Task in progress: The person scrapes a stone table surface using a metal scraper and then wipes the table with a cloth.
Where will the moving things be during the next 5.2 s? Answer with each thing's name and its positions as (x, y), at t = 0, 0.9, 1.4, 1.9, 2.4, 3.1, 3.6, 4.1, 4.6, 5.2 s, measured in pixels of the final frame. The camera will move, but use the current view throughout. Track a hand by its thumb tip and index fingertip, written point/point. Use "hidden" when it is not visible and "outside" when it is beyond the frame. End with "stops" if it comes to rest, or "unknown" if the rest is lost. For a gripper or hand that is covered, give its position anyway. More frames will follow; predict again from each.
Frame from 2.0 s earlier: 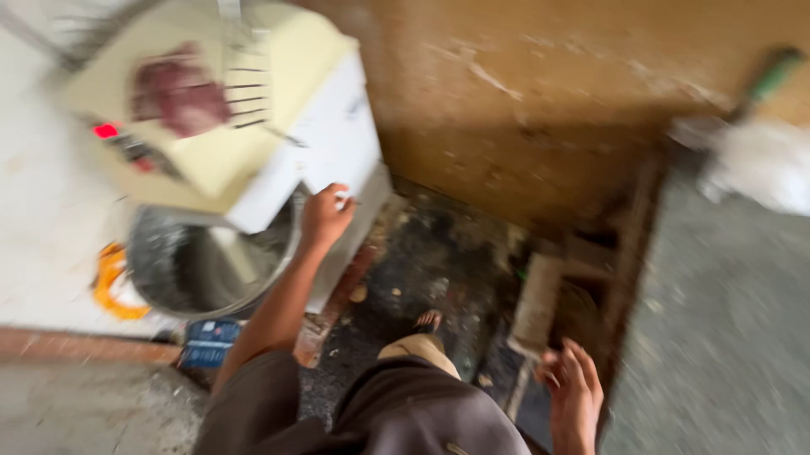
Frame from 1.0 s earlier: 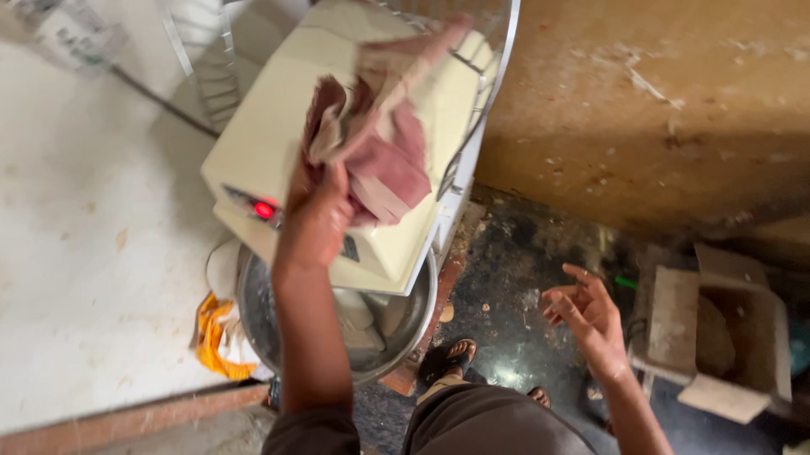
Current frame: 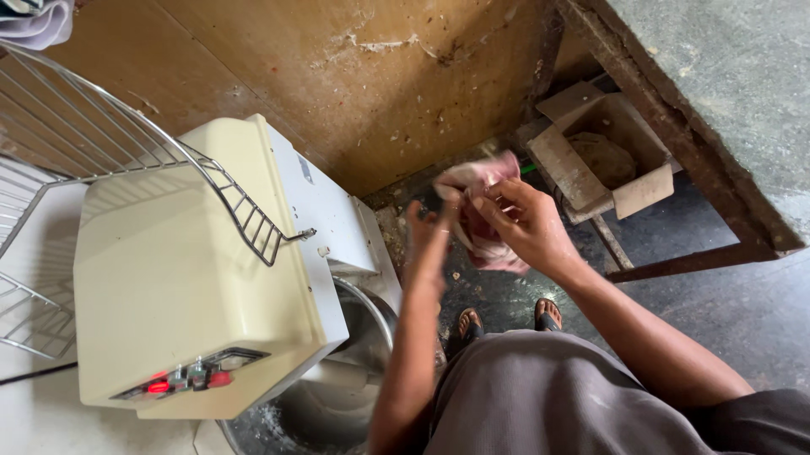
pink and cream striped cloth: (485, 212) (577, 189) (584, 200) (479, 243) (509, 204) (502, 135) (558, 90) (491, 145) (557, 100) (604, 119)
left hand: (456, 199)/(418, 202) (508, 206)/(491, 207) (527, 202)/(536, 198) (538, 194)/(516, 176) (474, 211)/(480, 211) (518, 129)/(528, 118) (477, 158)/(473, 137) (460, 160)/(474, 139) (563, 183)/(598, 149) (655, 133)/(613, 90)
right hand: (482, 207)/(485, 202) (622, 139)/(624, 138) (660, 171)/(658, 171) (522, 259)/(516, 247) (507, 278)/(486, 251) (526, 118)/(529, 92) (581, 58)/(565, 64) (501, 193)/(484, 164) (569, 92)/(561, 73) (675, 68)/(615, 76)

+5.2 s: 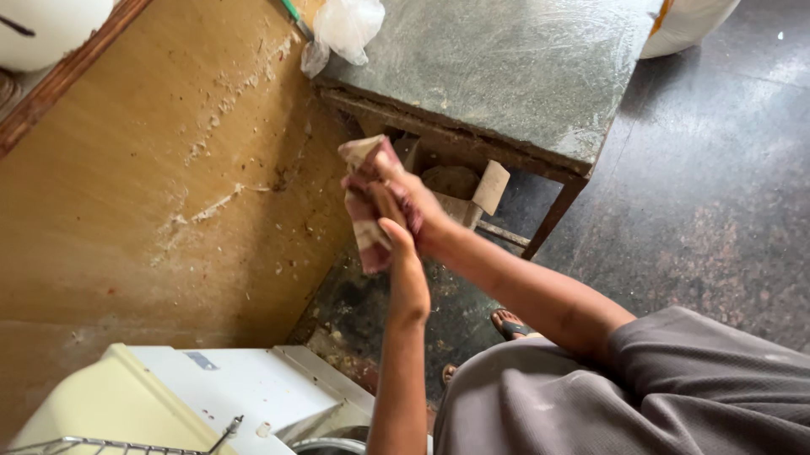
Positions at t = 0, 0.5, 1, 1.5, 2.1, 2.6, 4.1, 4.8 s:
pink and cream striped cloth: (373, 202) (383, 236) (365, 282) (394, 271) (513, 189) (550, 122) (587, 26) (572, 43)
left hand: (381, 226)/(350, 194) (346, 225)/(356, 209) (330, 251)/(334, 228) (367, 252)/(386, 229) (500, 169)/(528, 154) (488, 164)/(495, 167) (487, 152)/(481, 161) (525, 39)/(518, 45)
right hand: (376, 157)/(353, 174) (372, 251)/(367, 227) (407, 276)/(369, 254) (384, 327)/(383, 252) (510, 164)/(499, 154) (542, 166)/(524, 140) (574, 49)/(565, 21) (582, 61)/(564, 40)

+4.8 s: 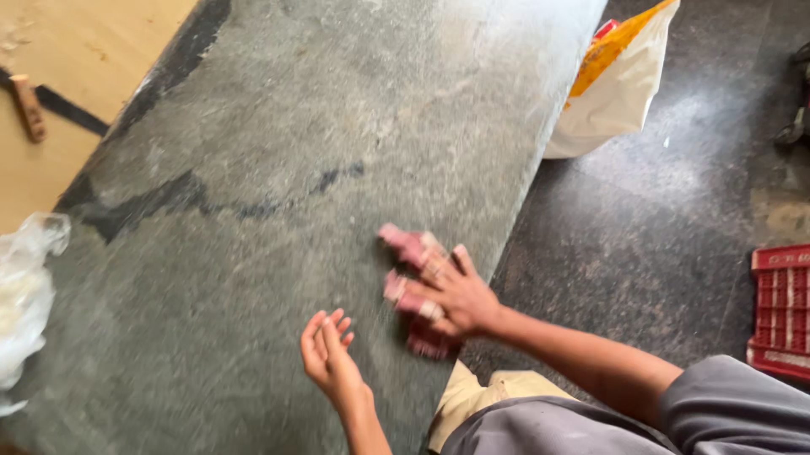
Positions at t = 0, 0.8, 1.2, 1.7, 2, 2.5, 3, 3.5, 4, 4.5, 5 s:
pink and cream striped cloth: (418, 284) outside outside outside outside outside (315, 172) (361, 8) outside outside (429, 104)
left hand: (327, 322)/(323, 314) (390, 119)/(382, 122) (413, 76)/(401, 79) outside (437, 28)/(428, 36) (431, 83)/(424, 90) (430, 153)/(422, 156) (414, 117)/(404, 123) (470, 13)/(461, 21) (479, 59)/(469, 65) (444, 253)/(435, 252)
right hand: (429, 321)/(404, 283) (455, 25)/outside outside (483, 3)/outside outside outside (384, 183)/(316, 176) (400, 46)/(347, 8) outside outside (455, 130)/(430, 99)

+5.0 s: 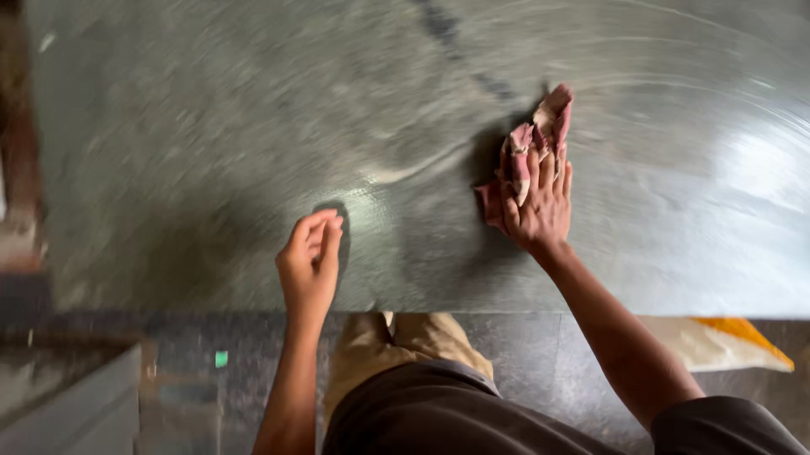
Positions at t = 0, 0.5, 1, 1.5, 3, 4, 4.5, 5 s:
pink and cream striped cloth: (525, 152) (162, 163) (100, 95) (105, 90) outside (615, 256) (760, 228) (787, 169)
left hand: (336, 235)/(335, 223) (119, 327)/(129, 312) outside/(10, 363) outside outside (220, 124)/(218, 104) (210, 134)/(161, 90) (196, 187)/(141, 150)
right hand: (504, 196)/(532, 151) (172, 214)/(161, 148) (107, 126)/(104, 75) (109, 110)/(106, 60) outside (640, 246)/(653, 245) (729, 215)/(777, 214) (768, 160)/outside

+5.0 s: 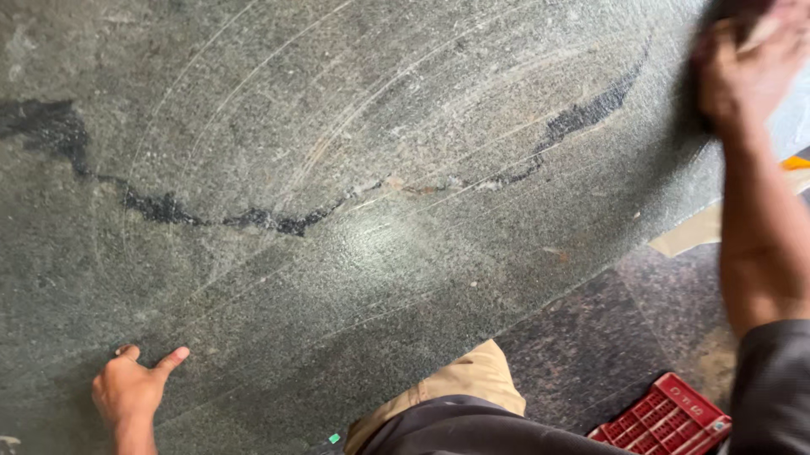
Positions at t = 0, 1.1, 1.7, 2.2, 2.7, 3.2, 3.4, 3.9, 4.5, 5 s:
pink and cream striped cloth: (749, 28) (643, 157) outside outside outside (167, 64) (39, 178) (84, 231) (642, 76) (426, 110)
left hand: (187, 352)/(130, 347) (260, 275)/(211, 268) (278, 330)/(230, 336) (279, 346)/(232, 364) (337, 268)/(313, 295) (174, 397)/(167, 391) outside (134, 436)/(106, 447) (291, 266)/(250, 259) (308, 240)/(259, 228)
right hand: (720, 26)/outside (600, 214)/(652, 154) outside outside outside (176, 98)/(142, 36) (48, 192)/outside (115, 240)/(67, 204) (643, 71)/(617, 80) unknown

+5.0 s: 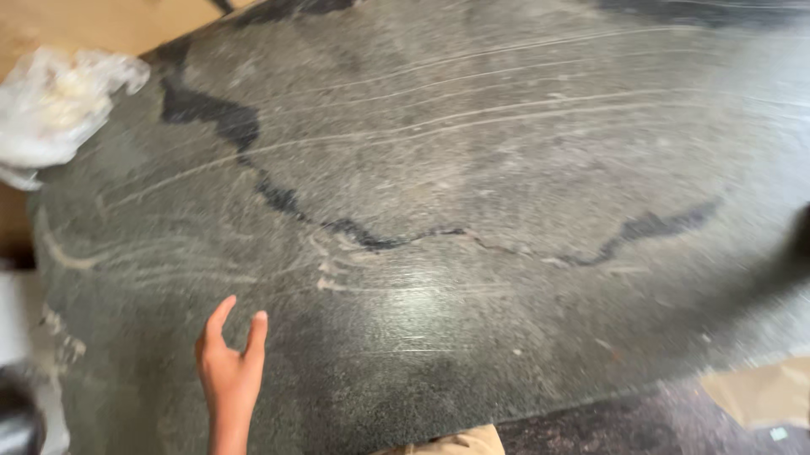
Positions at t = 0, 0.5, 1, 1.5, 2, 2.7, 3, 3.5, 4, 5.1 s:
pink and cream striped cloth: (382, 235) (258, 229) (162, 224) (437, 351) (616, 277) (129, 230) (166, 177) (90, 356) (161, 340) outside
left hand: (269, 316)/(237, 297) (224, 357)/(199, 345) (165, 434)/(148, 421) (209, 387)/(196, 369) (225, 381)/(209, 371) (88, 431)/(73, 424) (78, 434)/(66, 425) (87, 428)/(91, 414) (90, 445)/(95, 440) outside

